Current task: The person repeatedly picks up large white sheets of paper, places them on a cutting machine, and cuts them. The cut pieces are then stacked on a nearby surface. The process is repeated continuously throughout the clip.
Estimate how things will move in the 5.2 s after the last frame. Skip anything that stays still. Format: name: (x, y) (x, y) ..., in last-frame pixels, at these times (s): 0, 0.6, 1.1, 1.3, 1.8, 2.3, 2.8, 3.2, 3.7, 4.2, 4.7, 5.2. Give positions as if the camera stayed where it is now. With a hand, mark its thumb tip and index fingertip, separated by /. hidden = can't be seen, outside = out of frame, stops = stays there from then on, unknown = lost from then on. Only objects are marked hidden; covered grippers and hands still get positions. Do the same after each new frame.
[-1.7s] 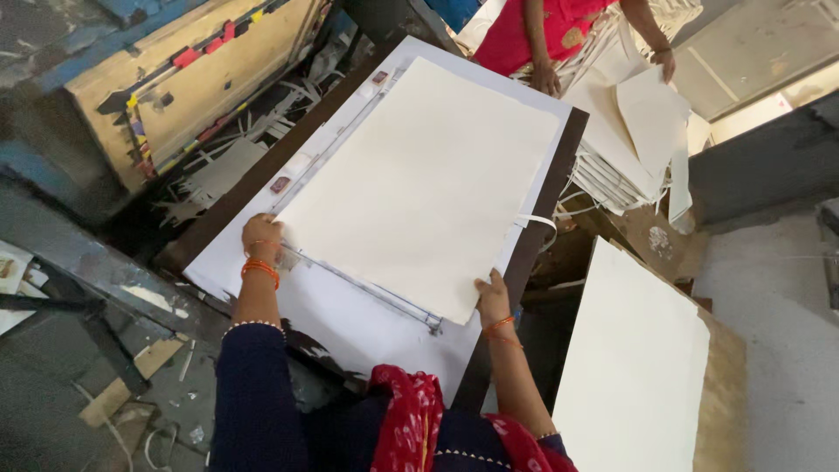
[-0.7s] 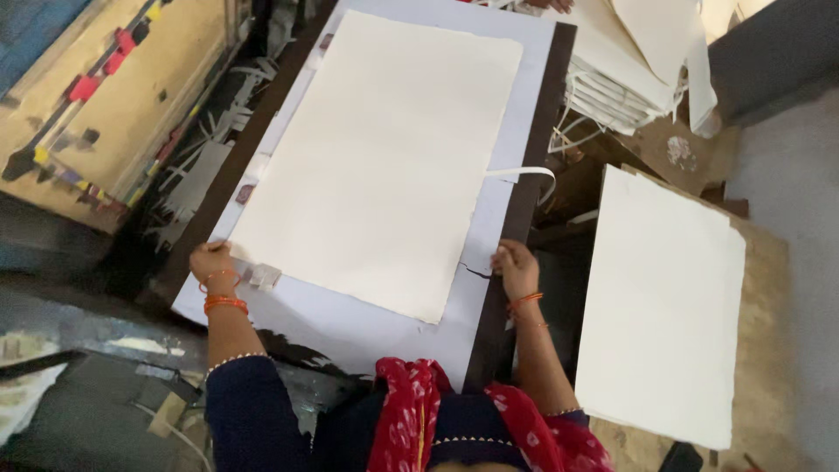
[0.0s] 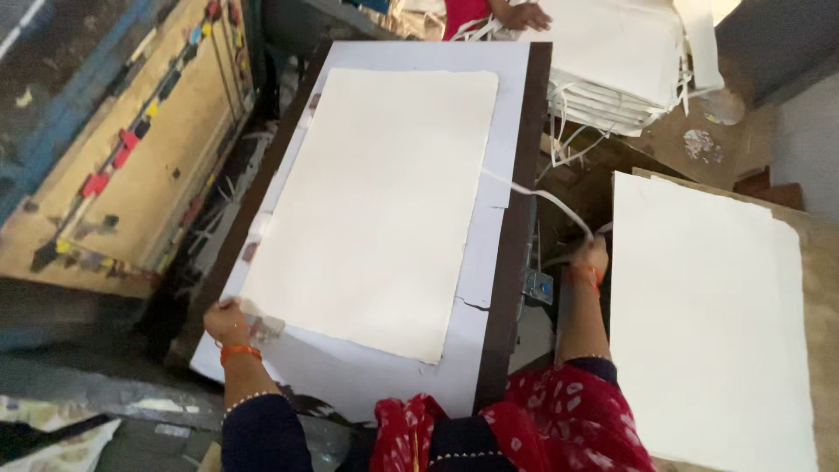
thin white paper strip: (544, 195) (543, 399) hidden hidden hidden hidden hidden hidden hidden hidden hidden hidden
blue-grey metal lever with switch box: (535, 269) (535, 269) (525, 257) (525, 263) (538, 269) (521, 331) stops
large white paper sheet: (714, 321) (714, 321) (714, 321) (714, 321) (714, 321) (714, 321) (700, 353) (701, 367) (685, 367) (684, 348) (679, 344) (675, 339)
left hand: (235, 285)/(233, 287) (231, 294)/(227, 293) (181, 385)/(152, 381) (185, 417)/(155, 412) (339, 434)/(329, 419) (380, 423)/(374, 405) (517, 379)/(514, 360) (583, 417)/(583, 402) (575, 409)/(572, 396) (584, 407)/(582, 390) (591, 403)/(581, 388) (588, 391)/(591, 382)
right hand: (588, 233)/(584, 241) (562, 319)/(573, 315) (494, 300)/(522, 277) (497, 297)/(517, 279) (498, 289)/(504, 286) (571, 357)/(596, 356) (591, 384)/(611, 378) (585, 394)/(610, 391) (562, 388)/(594, 385) (570, 383)/(587, 371) (568, 382)/(584, 371) (564, 378)/(577, 369)

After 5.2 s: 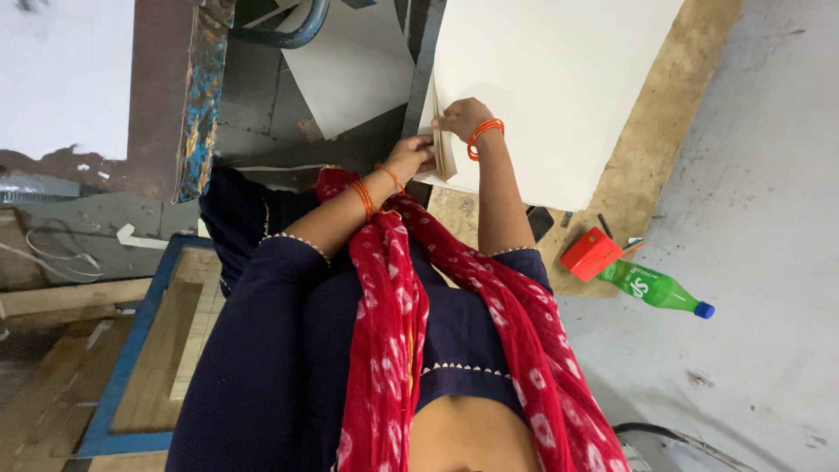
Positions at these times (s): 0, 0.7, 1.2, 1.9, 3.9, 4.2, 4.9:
large white paper sheet: (548, 85) (546, 82) (553, 32) (503, 24) outside hidden hidden
large white paper sheet: hidden hidden hidden hidden (562, 13) (550, 50) (542, 84)
left hand: (444, 139)/(450, 132) (441, 134)/(449, 129) (437, 122)/(445, 107) (350, 57)/(363, 30) unknown
right hand: (421, 122)/(439, 115) (416, 118)/(438, 110) (418, 159)/(435, 92) (505, 154)/(523, 156) (421, 79)/(464, 83) (428, 92)/(448, 89) (416, 94)/(440, 90)

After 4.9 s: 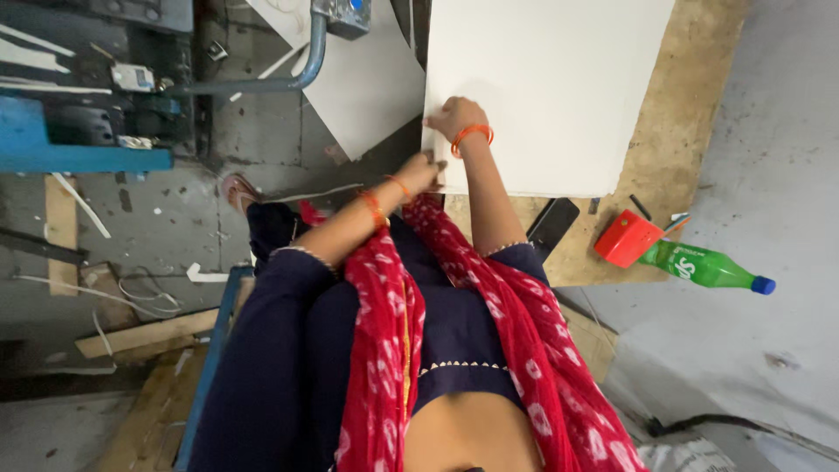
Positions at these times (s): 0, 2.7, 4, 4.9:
large white paper sheet: (540, 81) hidden hidden outside
large white paper sheet: hidden (557, 67) (544, 1) outside
right hand: (412, 118)/(436, 108) (440, 126)/(467, 117) (465, 173)/(498, 118) outside

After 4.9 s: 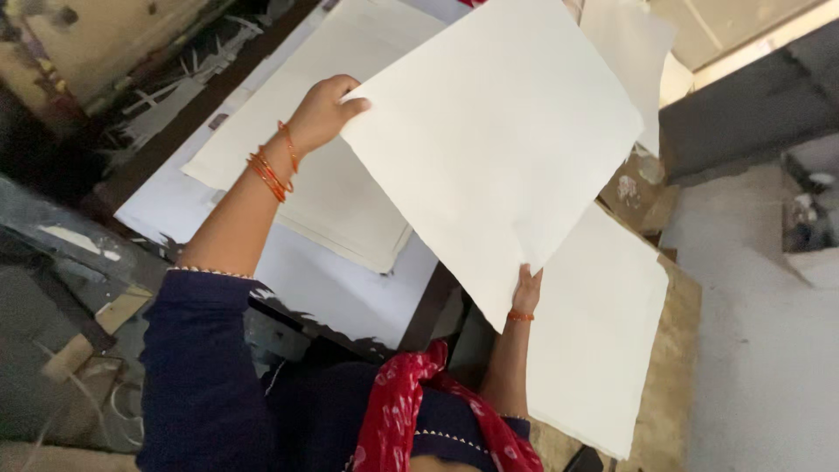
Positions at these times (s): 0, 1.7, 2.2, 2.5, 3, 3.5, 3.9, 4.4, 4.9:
large white paper sheet: (498, 144) hidden hidden hidden (625, 61) (625, 61) (625, 61) hidden hidden
large white paper sheet: (596, 334) (582, 360) (588, 351) (570, 316) (559, 285) (453, 107) (372, 139) (596, 58) (596, 58)
large white paper sheet: hidden hidden hidden hidden (604, 325) (604, 325) (604, 325) (604, 325) (574, 350)
right hand: (525, 258)/(536, 245) (495, 372)/(513, 368) (496, 363)/(508, 363) (552, 415)/(569, 418) (537, 384)/(542, 371) (489, 229)/(488, 216) (444, 255)/(444, 244) (513, 332)/(531, 340) (497, 366)/(508, 365)

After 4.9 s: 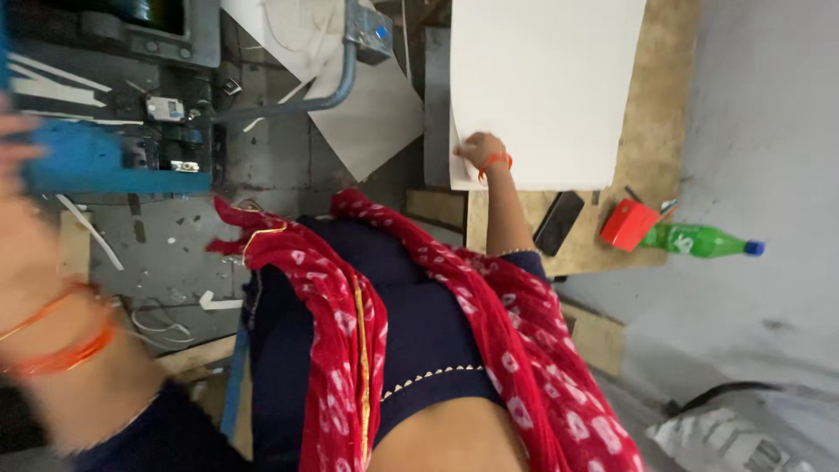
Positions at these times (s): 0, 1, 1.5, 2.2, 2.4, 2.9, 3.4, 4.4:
large white paper sheet: (541, 85) (521, 37) (470, 51) outside outside outside stops
large white paper sheet: hidden hidden (570, 34) (570, 34) (570, 34) (570, 34) (545, 40) (528, 90)
right hand: (446, 148)/(461, 139) (510, 136)/(523, 132) (501, 157)/(496, 157) outside outside (447, 68)/(475, 65) (446, 131)/(463, 121) (433, 136)/(454, 128)

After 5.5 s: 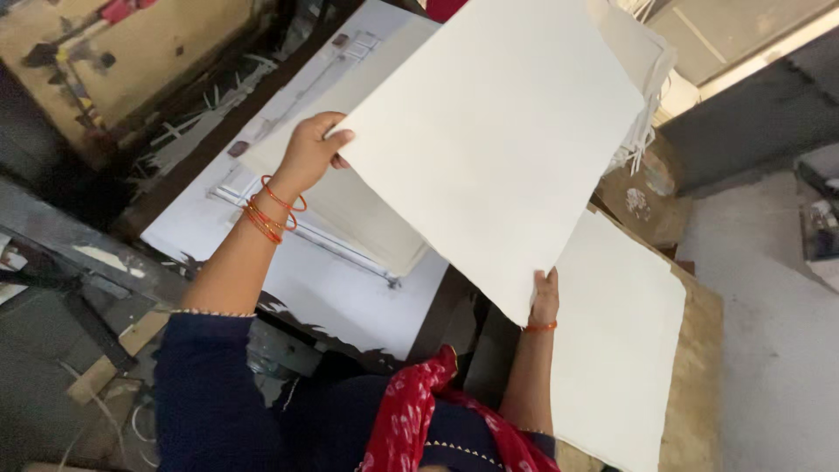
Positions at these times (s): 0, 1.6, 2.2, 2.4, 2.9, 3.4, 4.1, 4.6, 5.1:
large white paper sheet: (498, 144) hidden hidden hidden (600, 65) (600, 65) (600, 65) (600, 65) hidden
large white paper sheet: (616, 341) (592, 375) (590, 382) (597, 356) (558, 333) (535, 179) (374, 154) (252, 102) hidden
large white paper sheet: hidden hidden hidden hidden hidden (615, 342) (615, 342) (615, 342) (591, 382)
left hand: (351, 136)/(355, 132) (363, 276)/(354, 251) (514, 408)/(511, 401) (522, 395)/(524, 393) (474, 338)/(483, 332) (397, 163)/(408, 156) (220, 171)/(212, 174) unknown
right hand: (535, 270)/(538, 253) (505, 380)/(515, 386) (498, 379)/(516, 377) (503, 371)/(515, 372) (552, 441)/(568, 442) (553, 311)/(561, 293) (463, 248)/(461, 241) (511, 363)/(539, 371) (503, 385)/(519, 384)

